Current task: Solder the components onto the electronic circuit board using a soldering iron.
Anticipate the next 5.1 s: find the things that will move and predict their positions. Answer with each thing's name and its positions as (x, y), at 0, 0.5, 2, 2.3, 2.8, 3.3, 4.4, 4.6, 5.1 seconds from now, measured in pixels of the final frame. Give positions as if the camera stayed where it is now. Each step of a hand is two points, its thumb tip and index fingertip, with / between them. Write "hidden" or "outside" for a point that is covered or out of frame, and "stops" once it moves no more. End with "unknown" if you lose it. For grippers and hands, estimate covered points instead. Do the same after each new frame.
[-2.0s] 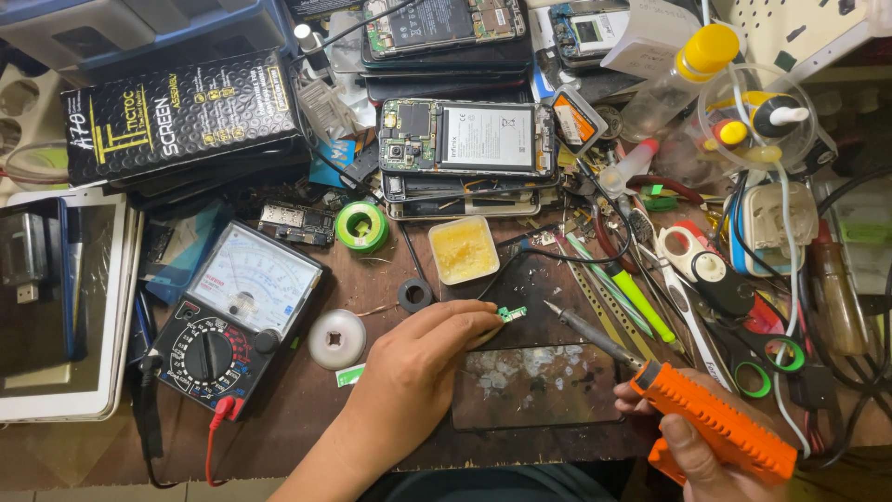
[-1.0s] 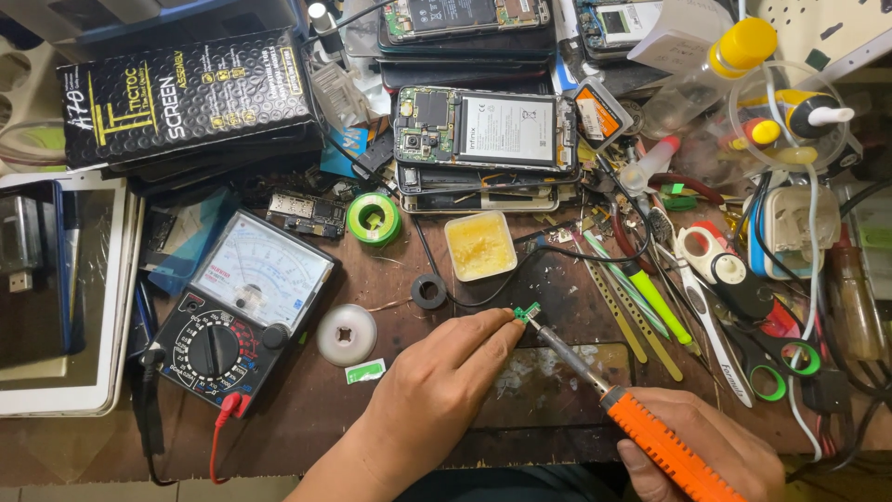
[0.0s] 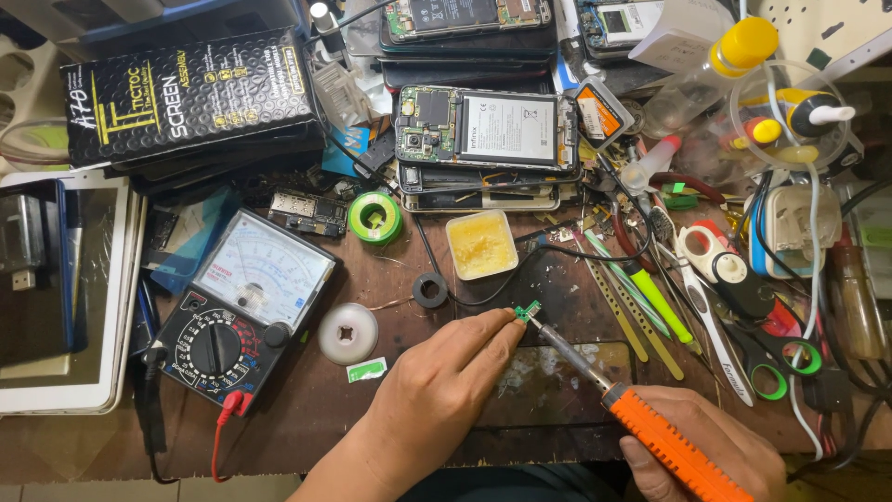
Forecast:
orange soldering iron: (643, 424) (643, 423) (645, 423) (646, 424) (649, 424) (681, 426) (671, 419) (667, 419) (688, 406)
left hand: (495, 348)/(520, 323) (496, 349)/(521, 325) (494, 350)/(522, 327) (494, 349)/(521, 328) (490, 347)/(520, 327) (470, 349)/(518, 326) (476, 343)/(523, 323) (491, 352)/(525, 325) (485, 348)/(524, 324)
right hand: (628, 426)/(625, 406) (628, 425)/(623, 406) (631, 427)/(626, 407) (632, 429)/(626, 408) (634, 428)/(626, 410) (671, 427)/(644, 402) (664, 429)/(635, 403) (657, 429)/(635, 399) (682, 420)/(645, 391)

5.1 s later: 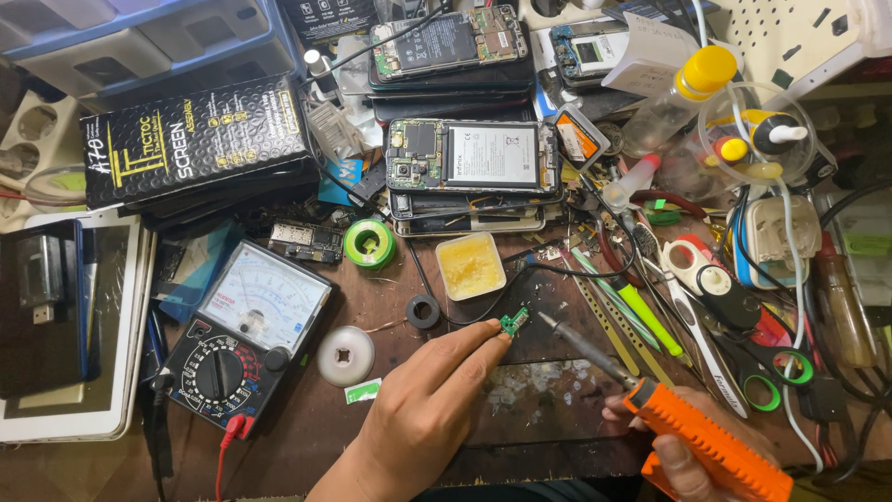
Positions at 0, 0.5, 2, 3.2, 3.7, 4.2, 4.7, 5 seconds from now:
orange soldering iron: (673, 416) (658, 319) (614, 259) (622, 249) (607, 259) (656, 259) (678, 271) (677, 273)
small green circuit board: (514, 321) (550, 336) (525, 277) (534, 288) (538, 290) (512, 265) (474, 239) (474, 245)
left hand: (468, 363)/(504, 338) (486, 348)/(528, 346) (506, 288)/(502, 286) (534, 315)/(502, 291) (535, 318)/(516, 306) (513, 294)/(487, 275) (478, 270)/(451, 255) (477, 274)/(447, 261)
right hand: (666, 430)/(633, 402) (601, 350)/(605, 335) (555, 286)/(570, 262) (565, 282)/(566, 272) (557, 283)/(568, 269) (616, 271)/(602, 269) (665, 294)/(639, 284) (661, 292)/(644, 274)

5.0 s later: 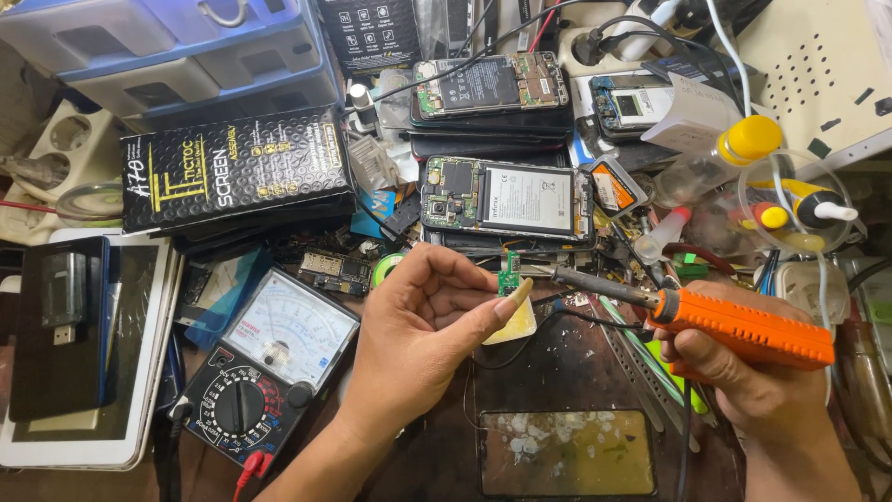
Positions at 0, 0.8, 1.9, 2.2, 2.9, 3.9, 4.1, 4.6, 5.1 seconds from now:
orange soldering iron: (702, 315) (692, 320) (715, 315) (729, 308) (738, 312) (707, 328) (701, 328) (695, 325) (691, 325)
small green circuit board: (509, 276) (514, 284) (511, 284) (518, 288) (521, 293) stops
left hand: (510, 305)/(480, 289) (515, 312)/(485, 300) (509, 312)/(478, 297) (512, 319)/(488, 288) (512, 326)/(507, 314) stops
right hand: (687, 333)/(667, 312) (670, 341)/(670, 348) (697, 332)/(678, 312) (710, 325)/(687, 296) (725, 334)/(684, 309) (681, 353)/(675, 346) (675, 352)/(666, 344) (675, 347)/(669, 339) (672, 344)/(669, 338)

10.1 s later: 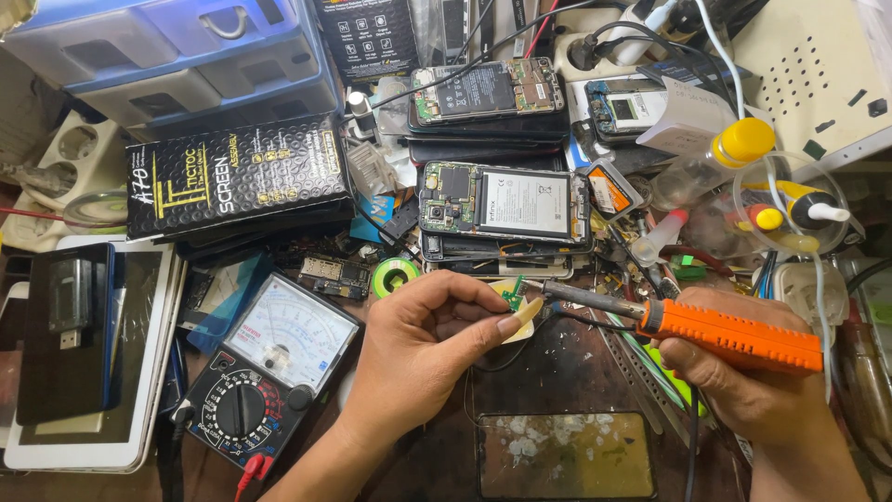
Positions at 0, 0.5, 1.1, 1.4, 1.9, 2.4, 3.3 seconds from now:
orange soldering iron: (689, 323) (738, 313) (748, 304) (746, 305) stops
small green circuit board: (514, 296) (516, 297) (535, 315) (518, 321) (523, 329) (528, 335) (530, 341)
left hand: (512, 322)/(503, 309) (510, 327)/(497, 311) (503, 324)/(499, 316) (497, 307)/(498, 306) (496, 309)/(486, 285) (507, 314)/(496, 307) (507, 318)/(503, 319)
right hand: (668, 344)/(665, 335) (720, 339)/(684, 309) (727, 324)/(698, 294) stops

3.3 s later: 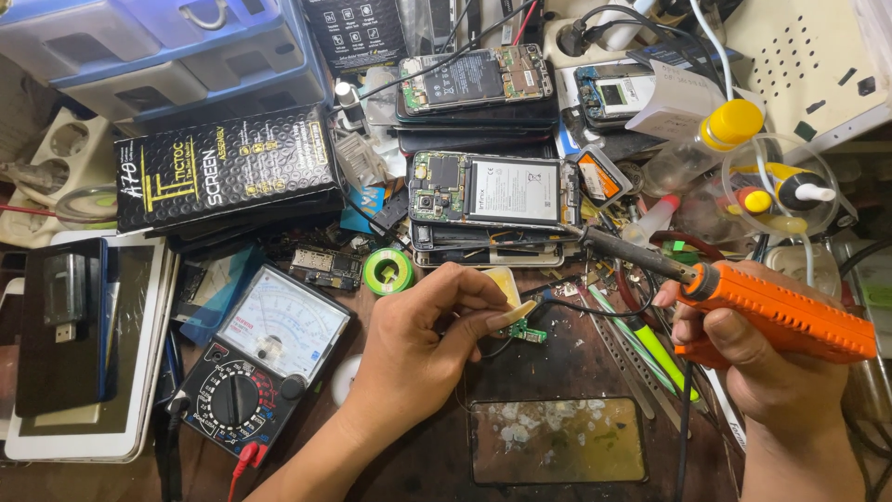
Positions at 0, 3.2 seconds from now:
small green circuit board: (525, 333) (504, 278)
left hand: (502, 311)/(498, 312) (484, 276)/(463, 269)
right hand: (719, 317)/(694, 287) outside

